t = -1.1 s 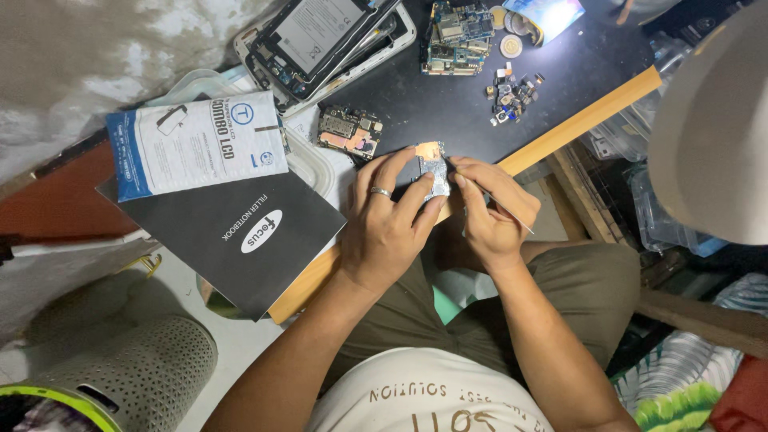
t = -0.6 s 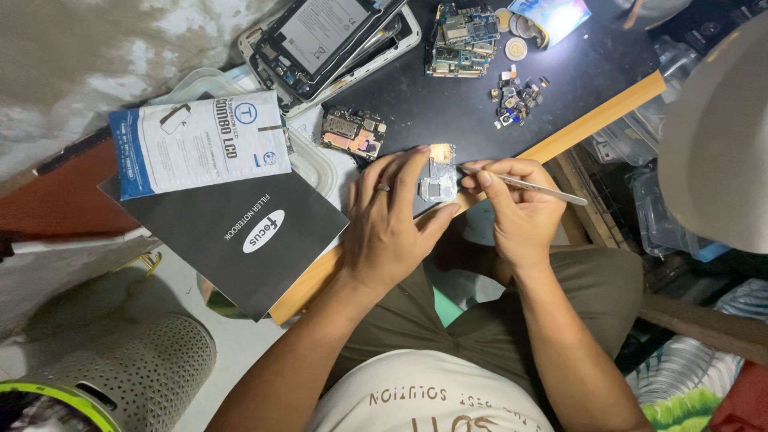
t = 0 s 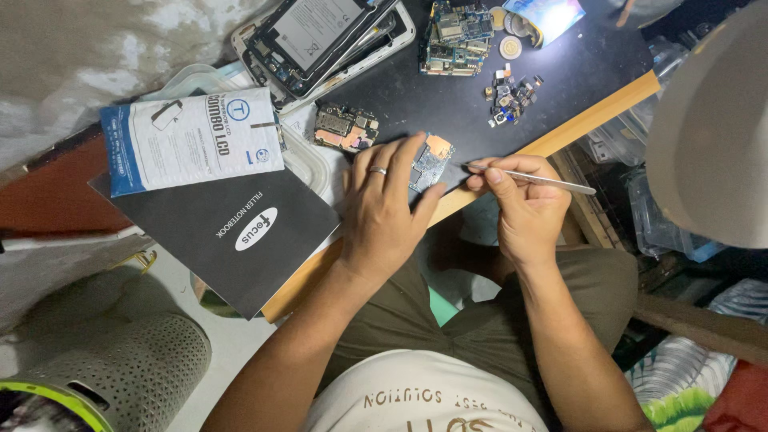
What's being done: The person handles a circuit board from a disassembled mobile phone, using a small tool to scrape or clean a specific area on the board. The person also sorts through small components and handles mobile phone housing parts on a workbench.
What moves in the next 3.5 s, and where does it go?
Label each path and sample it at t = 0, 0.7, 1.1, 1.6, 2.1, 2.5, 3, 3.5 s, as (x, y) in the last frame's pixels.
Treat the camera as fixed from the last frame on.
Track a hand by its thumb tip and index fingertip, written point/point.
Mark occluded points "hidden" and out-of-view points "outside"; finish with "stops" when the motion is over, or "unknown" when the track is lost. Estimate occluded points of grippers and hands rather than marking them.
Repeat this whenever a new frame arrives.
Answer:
thin metal scraping tool: (530, 179) (509, 190) (501, 193) (495, 202) (514, 190) stops
left hand: (437, 186)/(419, 135) (422, 176)/(423, 155) (428, 176)/(428, 167) (427, 178)/(427, 169) stops
right hand: (494, 171)/(496, 166) (475, 180)/(476, 171) (471, 182)/(471, 174) (468, 185)/(465, 180) (487, 178)/(484, 174) stops

